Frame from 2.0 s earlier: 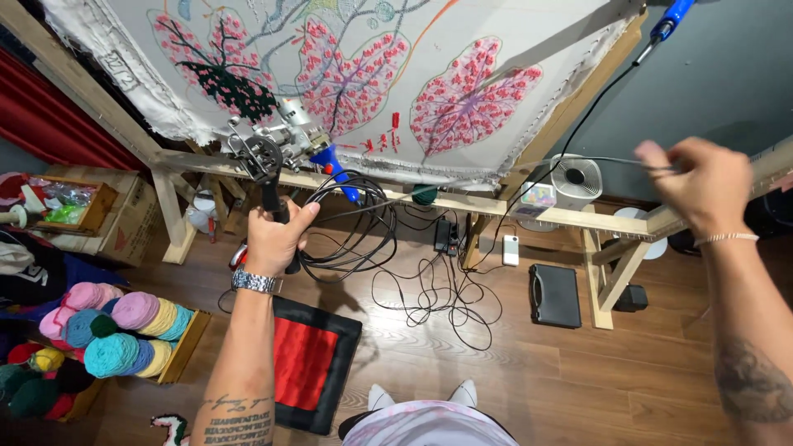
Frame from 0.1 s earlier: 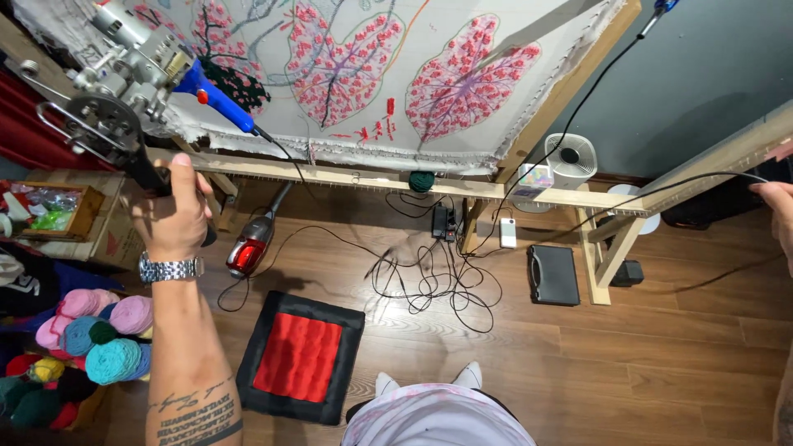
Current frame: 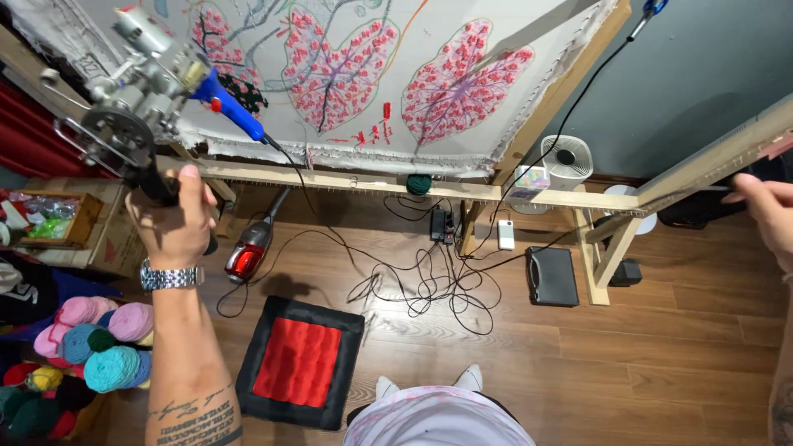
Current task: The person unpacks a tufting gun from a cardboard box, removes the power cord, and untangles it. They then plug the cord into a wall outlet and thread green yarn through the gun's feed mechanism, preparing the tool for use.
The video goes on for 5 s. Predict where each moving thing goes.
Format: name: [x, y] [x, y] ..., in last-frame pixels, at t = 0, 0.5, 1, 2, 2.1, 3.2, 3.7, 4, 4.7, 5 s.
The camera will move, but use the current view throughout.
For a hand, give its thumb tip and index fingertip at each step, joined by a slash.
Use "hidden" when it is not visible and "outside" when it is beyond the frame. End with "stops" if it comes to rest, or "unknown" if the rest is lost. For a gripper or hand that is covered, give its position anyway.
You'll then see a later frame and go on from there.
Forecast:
tufting gun with blue handle: [149, 89] [296, 121] [408, 154] [439, 217] [440, 208] [552, 94] [613, 55] [526, 43] [360, 100] [387, 121]
black tufting gun cord: [378, 275] [374, 293] [437, 274] [468, 317] [472, 300] [635, 124] [510, 258] [493, 242] [512, 252] [532, 205]
left hand: [192, 164]/[202, 189] [274, 205]/[278, 211] [371, 216]/[351, 229] [432, 267]/[424, 279] [433, 264]/[426, 272] [557, 171]/[543, 188] [601, 71]/[566, 109] [528, 51]/[492, 79] [385, 196]/[368, 208] [417, 218]/[394, 230]
right hand: [738, 199]/[730, 209] [476, 204]/[479, 187] [440, 220]/[456, 218] [583, 321]/[582, 328] [589, 314]/[587, 322] [682, 125]/[637, 147] [500, 301]/[495, 264] [472, 258]/[465, 261] [577, 191]/[556, 149] [578, 170]/[577, 105]

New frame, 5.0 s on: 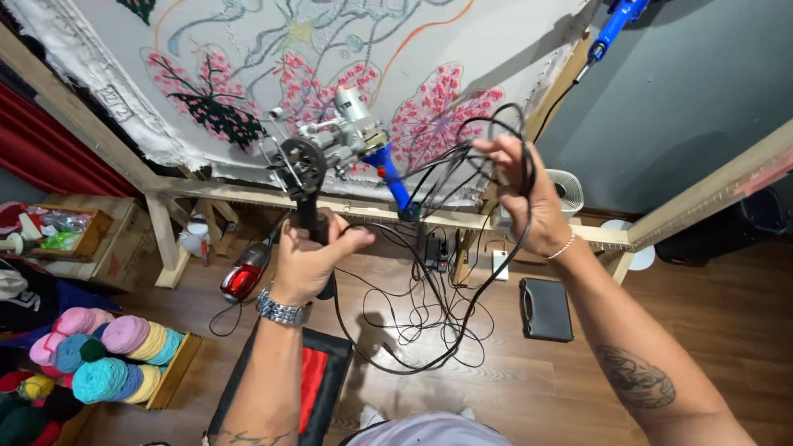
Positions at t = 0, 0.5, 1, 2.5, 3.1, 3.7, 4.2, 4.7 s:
tufting gun with blue handle: [328, 146] [342, 148] [307, 129] [323, 100] [352, 123] [394, 149] [373, 175] [338, 189]
black tufting gun cord: [452, 223] [429, 202] [397, 186] [389, 189] [396, 211] [416, 230] [389, 256] [358, 263]
left hand: [357, 233]/[334, 243] [362, 226]/[354, 236] [364, 210]/[348, 201] [357, 166]/[345, 191] [371, 196]/[356, 215] [396, 226]/[379, 238] [372, 221]/[370, 235] [331, 228]/[320, 245]
right hand: [505, 194]/[496, 136] [457, 194]/[435, 145] [442, 210]/[408, 184] [404, 252]/[404, 230] [416, 196]/[436, 152] [448, 211]/[438, 175] [488, 200]/[475, 183] [563, 162]/[557, 191]

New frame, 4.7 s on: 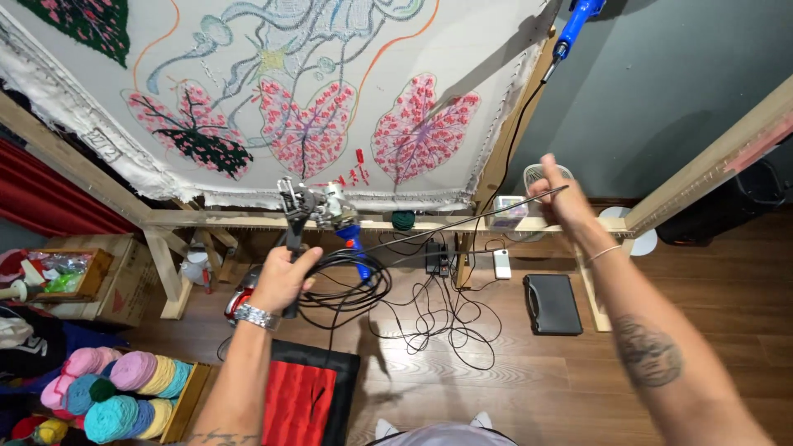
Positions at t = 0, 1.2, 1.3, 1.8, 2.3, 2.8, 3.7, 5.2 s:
tufting gun with blue handle: [320, 211] [263, 227] [259, 219] [272, 213] [309, 218] [245, 223] [312, 271] [348, 299]
black tufting gun cord: [347, 282] [303, 291] [304, 291] [387, 310] [349, 334] [335, 341] [363, 307] [367, 345]
black trimmer power cord: [471, 327] [471, 327] [471, 327] [471, 327] [471, 327] [471, 327] [471, 327] [441, 317]
left hand: [317, 250]/[307, 268] [270, 255]/[277, 255] [266, 250]/[271, 246] [285, 238]/[294, 242] [321, 256]/[328, 263] [259, 251]/[247, 268] [321, 294]/[316, 303] [359, 310]/[360, 314]
right hand: [540, 162]/[539, 190] [653, 235]/[654, 239] [656, 230]/[653, 235] [546, 240]/[549, 234] [320, 273]/[327, 266] [488, 301]/[513, 312] [426, 246]/[419, 236] [394, 300]/[393, 303]

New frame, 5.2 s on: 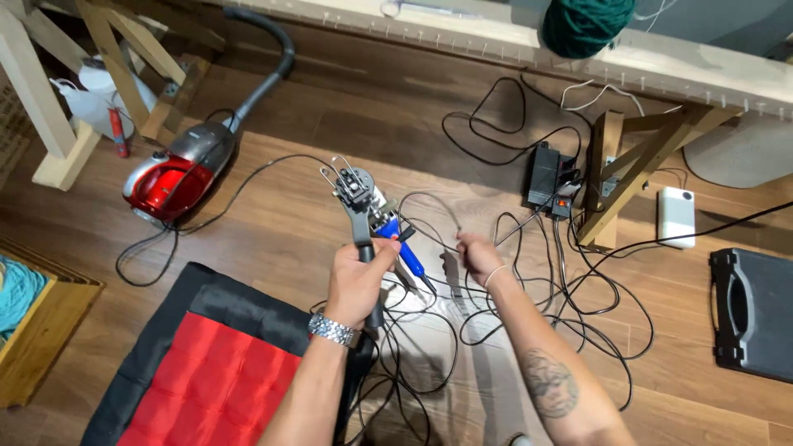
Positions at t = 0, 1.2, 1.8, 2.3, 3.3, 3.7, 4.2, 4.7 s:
tufting gun with blue handle: [369, 208] [354, 203] [351, 204] [346, 206] [326, 205] [339, 196] [346, 241] [344, 295]
black tufting gun cord: [403, 347] [398, 367] [398, 375] [399, 374] [412, 348] [425, 346] [453, 435] outside
black power adapter with cable: [540, 177] [540, 177] [540, 177] [540, 177] [540, 177] [540, 177] [570, 229] [631, 230]
black trimmer power cord: [570, 297] [562, 306] [550, 300] [573, 307] [581, 319] [616, 327] [688, 367] outside
left hand: [396, 246]/[395, 255] [389, 240]/[377, 264] [384, 240]/[385, 249] [377, 243]/[377, 251] [352, 238]/[347, 253] [362, 242]/[354, 264] [352, 357]/[314, 401] outside
right hand: [459, 235]/[456, 242] [438, 193]/[430, 206] [511, 171]/[502, 184] [488, 211]/[483, 211] [477, 306]/[484, 277] [556, 355]/[553, 350] [692, 425]/[679, 391] outside

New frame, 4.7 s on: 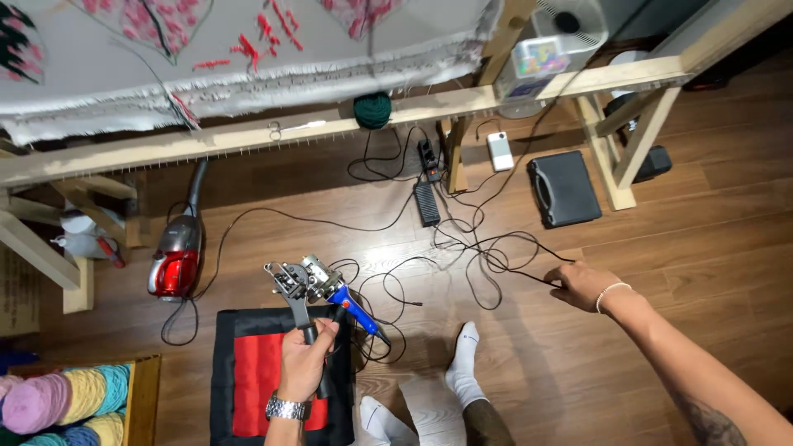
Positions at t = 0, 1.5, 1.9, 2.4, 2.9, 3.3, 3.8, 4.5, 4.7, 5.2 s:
tufting gun with blue handle: [315, 282] [328, 271] [360, 254] [401, 247] [413, 255] [399, 248] [357, 249] [263, 252] [251, 234] [267, 239]
black tufting gun cord: [378, 332] [390, 325] [395, 317] [404, 304] [411, 311] [404, 310] [379, 311] [364, 311] [359, 304] [366, 301]
black power adapter with cable: [426, 203] [448, 207] [448, 207] [446, 213] [456, 218] [453, 213] [422, 215] stops
left hand: [332, 325]/[324, 346] [346, 315]/[339, 332] [375, 290]/[366, 305] [411, 275]/[409, 283] [422, 283]/[420, 293] [409, 285]/[411, 290] [372, 288]/[371, 293] [271, 276]/[275, 288] [258, 256]/[258, 264] [270, 255]/[268, 265]
right hand: [553, 292]/[547, 279] [553, 220]/[539, 215] [567, 311]/[574, 302] [496, 341]/[489, 333] [460, 284]/[460, 278] [438, 277]/[432, 268] [390, 285]/[386, 285] [442, 315]/[444, 312] [430, 283]/[433, 279] [433, 340]/[434, 337]

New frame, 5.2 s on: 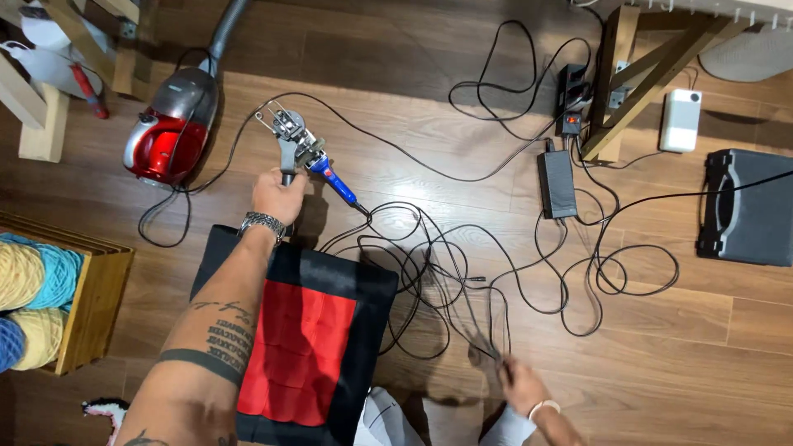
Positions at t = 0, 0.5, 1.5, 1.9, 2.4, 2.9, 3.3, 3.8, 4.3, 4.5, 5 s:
tufting gun with blue handle: [304, 146] [320, 163] [324, 166] stops
black tufting gun cord: [415, 279] [408, 284] [419, 283] [419, 283] [426, 274] [436, 281] [480, 286] [542, 308] [542, 308] [542, 308] [477, 281]
black power adapter with cable: [558, 183] [558, 183] [566, 188] [568, 189] [577, 192] [596, 193] [666, 222] [696, 219] [668, 216] [628, 216] [560, 205]
black trimmer power cord: [622, 270] [622, 270] [613, 272] [615, 276] [616, 278] [619, 275] [677, 292] [702, 290] [685, 288] [656, 283] [596, 273]
left hand: [303, 175]/[295, 189] [321, 191]/[313, 201] [307, 207]/[285, 196] [329, 219]/[288, 188] [491, 295]/[482, 284] [449, 297]/[438, 292] [511, 354]/[499, 345] [654, 379]/[625, 310] [632, 347]/[622, 299] [573, 291]/[576, 293] [448, 215]/[442, 214]
right hand: [499, 373]/[499, 365] [463, 424]/[460, 405] [634, 310]/[640, 311] [593, 302]/[585, 301] [509, 316]/[535, 295] [578, 335]/[572, 330] [712, 361]/[699, 357] [702, 347]/[691, 356] [640, 321]/[630, 332] [618, 289]/[605, 293] [549, 304]/[579, 277]

